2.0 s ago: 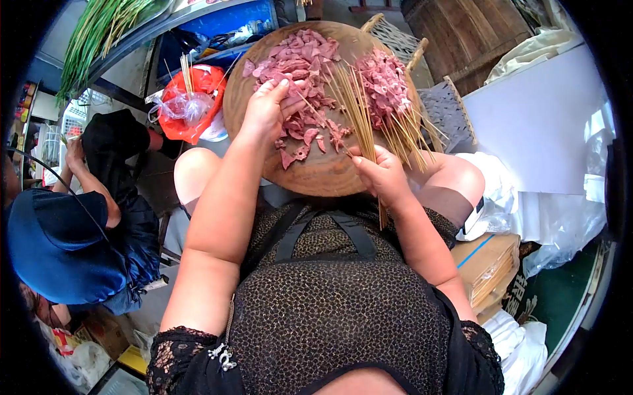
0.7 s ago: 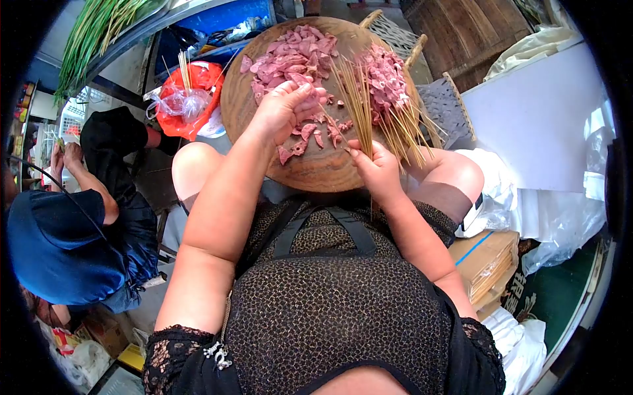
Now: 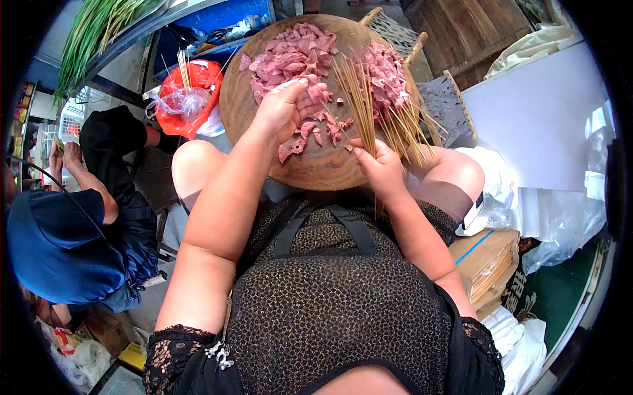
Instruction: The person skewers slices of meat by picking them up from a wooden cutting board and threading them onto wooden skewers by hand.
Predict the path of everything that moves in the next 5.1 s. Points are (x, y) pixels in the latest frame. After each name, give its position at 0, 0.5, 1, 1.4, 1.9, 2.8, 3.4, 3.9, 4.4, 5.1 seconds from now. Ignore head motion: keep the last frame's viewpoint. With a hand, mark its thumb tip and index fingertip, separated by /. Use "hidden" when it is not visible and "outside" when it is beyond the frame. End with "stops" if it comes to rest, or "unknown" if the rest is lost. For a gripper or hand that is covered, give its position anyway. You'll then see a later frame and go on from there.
bundle of bamboo skewers: (364, 118) (358, 106) (361, 108) (375, 119) (370, 138) (375, 136) (372, 131) (384, 128) (372, 141) (370, 135)
single bamboo skewer: (329, 112) (327, 104) (320, 94) (333, 97) (326, 125) (333, 122) (331, 122) (341, 111) (328, 127) (326, 121)
raw meat slice: (315, 92) (325, 102) (332, 110) (345, 118) (342, 143) (346, 142) (343, 138) (353, 129) (344, 147) (341, 142)
raw meat slice: hidden hidden hidden hidden (284, 80) (296, 81) (321, 96) (332, 97) hidden hidden
raw meat slice: hidden hidden hidden hidden hidden hidden (298, 151) (292, 118) (287, 83) (288, 83)
left hand: (303, 81)/(315, 79) (318, 91)/(330, 93) (324, 103)/(329, 108) (312, 128)/(304, 125) (281, 73)/(283, 67) (287, 73)/(294, 70) (310, 86)/(319, 83) (301, 149)/(294, 146) (274, 75)/(285, 72) (281, 76)/(290, 72)
right hand: (357, 150)/(353, 145) (349, 136)/(345, 129) (352, 138)/(348, 134) (365, 147)/(361, 142) (366, 172)/(363, 166) (371, 171)/(367, 167) (366, 166)/(361, 162) (374, 159)/(370, 153) (367, 175)/(362, 171) (365, 169)/(361, 165)

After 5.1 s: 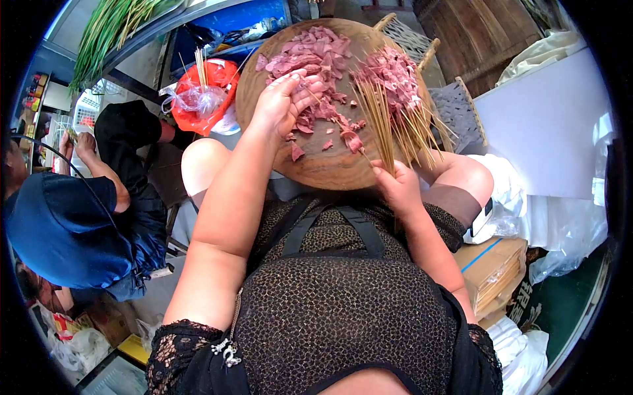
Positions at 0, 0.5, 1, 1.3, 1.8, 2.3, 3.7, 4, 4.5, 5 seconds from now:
bundle of bamboo skewers: (382, 136) (383, 133) (402, 129) (396, 128) (392, 137) (389, 138) (395, 132) (395, 127) (377, 114) (373, 114)
single bamboo skewer: (339, 121) (344, 121) (357, 108) (355, 111) (348, 125) (345, 126) (353, 123) (352, 120) (335, 106) (334, 104)
raw meat slice: (353, 142) (357, 139) (370, 126) (366, 128) (362, 144) (358, 146) (365, 141) (364, 137) (346, 121) (344, 119)
raw meat slice: (304, 82) (316, 87) hidden hidden hidden hidden hidden hidden hidden hidden
raw meat slice: (297, 152) (297, 152) (297, 152) (297, 128) (298, 75) (301, 78) (315, 75) (325, 84) (325, 79) (329, 91)
left hand: (296, 76)/(306, 73) (308, 77)/(317, 75) (306, 120)/(289, 124) (305, 154)/(301, 148) (292, 68)/(303, 70) (295, 77)/(298, 68) (304, 73)/(318, 72) (306, 75)/(323, 75) (314, 73)/(327, 75) (328, 80)/(338, 81)
right hand: (376, 170)/(372, 166) (379, 167)/(375, 163) (390, 156)/(385, 152) (386, 158)/(381, 153) (386, 172)/(381, 167) (381, 173)/(378, 169) (389, 166)/(384, 162) (388, 162)/(384, 159) (367, 147)/(363, 143) (363, 145)/(359, 142)

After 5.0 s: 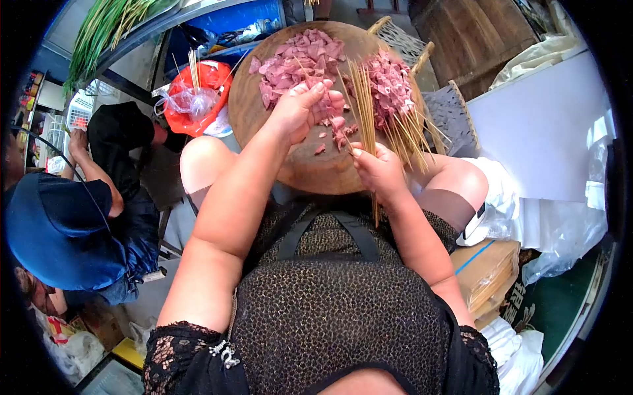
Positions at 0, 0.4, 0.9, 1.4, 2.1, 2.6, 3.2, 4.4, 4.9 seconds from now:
bundle of bamboo skewers: (366, 118) (398, 123) (393, 132) (377, 140) (372, 139) (373, 131) (373, 127) (451, 78) (435, 98)
single bamboo skewer: (327, 109) (358, 101) (352, 118) (334, 131) (330, 129) (331, 119) (332, 115) (415, 55) (388, 102)
raw meat slice: (337, 123) (369, 118) (362, 133) (346, 148) (343, 146) (343, 135) (344, 132) (421, 74) hidden
raw meat slice: hidden hidden (295, 93) (285, 80) (286, 74) (295, 70) (301, 74) (398, 18) hidden
left hand: (321, 84)/(331, 85) (299, 133)/(299, 129) (293, 92)/(299, 89) (277, 76)/(282, 71) (281, 76)/(279, 67) (290, 71)/(291, 61) (294, 69)/(307, 66) (288, 65)/(284, 59) (293, 83)/(291, 73)
right hand: (356, 150)/(352, 147) (386, 149)/(381, 144) (381, 163)/(377, 159) (372, 173)/(367, 168) (365, 172)/(361, 168) (366, 165)/(362, 160) (366, 159)/(361, 156) (433, 113)/(431, 105) (437, 129)/(434, 127)

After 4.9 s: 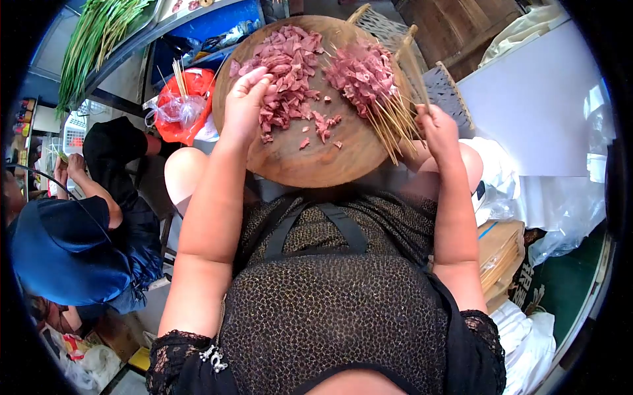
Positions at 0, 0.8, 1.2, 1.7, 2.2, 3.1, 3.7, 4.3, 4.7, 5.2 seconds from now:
bundle of bamboo skewers: (416, 79) (372, 74) (341, 91) (347, 94) (345, 97) (344, 103) (350, 101) stops
single bamboo skewer: hidden hidden hidden (321, 82) (319, 95) (313, 99) (315, 102) (316, 102) stops
raw meat slice: hidden hidden hidden (290, 83) (265, 65) (269, 63) (275, 65) (281, 68) (293, 72) (292, 68)
left hand: (268, 81)/(266, 71) (303, 77)/(300, 75) (290, 80)/(296, 75) (291, 84)/(288, 82) (270, 67)/(276, 69) (278, 67)/(275, 58) (264, 63)/(272, 59) (278, 66)/(286, 64) (289, 67)/(297, 65) (284, 64)/(296, 63)
right hand: (421, 110)/(419, 109) (380, 111)/(372, 115) (354, 125)/(349, 131) (354, 125)/(351, 134) (352, 130)/(343, 123) (349, 137)/(342, 130) (353, 136)/(348, 130) stops

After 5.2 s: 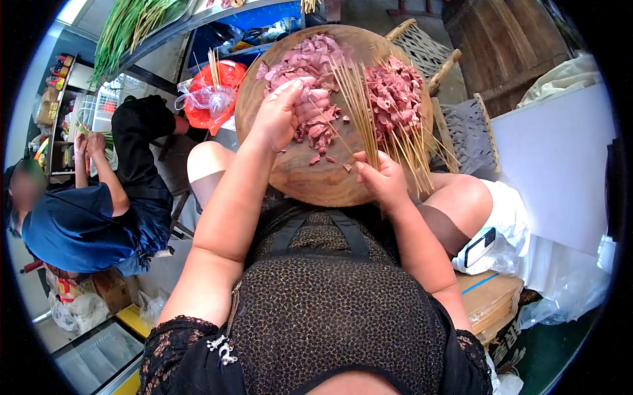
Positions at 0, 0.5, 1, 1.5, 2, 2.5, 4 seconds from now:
bundle of bamboo skewers: (365, 126) (365, 126) (388, 118) (379, 123) (363, 132) (372, 134) hidden
single bamboo skewer: (331, 126) (333, 127) (355, 108) (346, 117) (328, 129) (334, 131) hidden
raw meat slice: (306, 88) (328, 115) (362, 121) (352, 127) (339, 142) (346, 144) hidden
left hand: (298, 84)/(311, 82) (326, 110)/(336, 113) (327, 116)/(324, 110) (331, 119)/(324, 117) (293, 93)/(299, 92) (293, 87)/(293, 86) (297, 90)/(303, 90)
right hand: (360, 165)/(356, 157) (356, 165)/(354, 159) (375, 151)/(373, 145) (367, 158)/(365, 151) (359, 169)/(356, 162) (368, 170)/(365, 163) unknown

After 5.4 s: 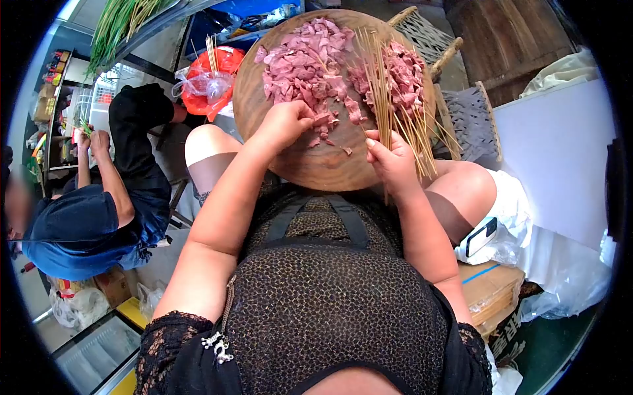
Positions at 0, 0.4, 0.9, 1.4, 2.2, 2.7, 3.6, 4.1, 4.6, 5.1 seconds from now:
bundle of bamboo skewers: (382, 109) (380, 109) (368, 113) (359, 120) (368, 115) (371, 115) (345, 111) (382, 99) (377, 109) (353, 121)
single bamboo skewer: (345, 97) (343, 98) (330, 109) (325, 119) (332, 115) (333, 112) (314, 114) (346, 90) (341, 96) (315, 118)
raw meat slice: (353, 111) (351, 112) (342, 123) (335, 133) (342, 128) (342, 125) (349, 110) (353, 102) (352, 113) (330, 135)
raw meat slice: hidden hidden (303, 97) (291, 80) (312, 91) (303, 75) (301, 83) (335, 70) hidden hidden
raw meat slice: hidden hidden hidden hidden hidden hidden hidden hidden (306, 87) (270, 69)
left hand: (312, 121)/(308, 118) (317, 131)/(311, 124) (304, 95)/(304, 97) (280, 72)/(289, 75) (301, 83)/(313, 86) (291, 69)/(301, 64) (295, 71)/(303, 70) (325, 67)/(338, 79) (306, 90)/(310, 87) (262, 67)/(275, 64)
right hand: (371, 141)/(368, 133) (368, 143)/(365, 137) (362, 150)/(358, 145) (357, 156)/(354, 150) (365, 153)/(362, 146) (365, 152)/(361, 145) (345, 155)/(340, 149) (369, 137)/(363, 129) (370, 144)/(364, 138) (355, 161)/(350, 155)

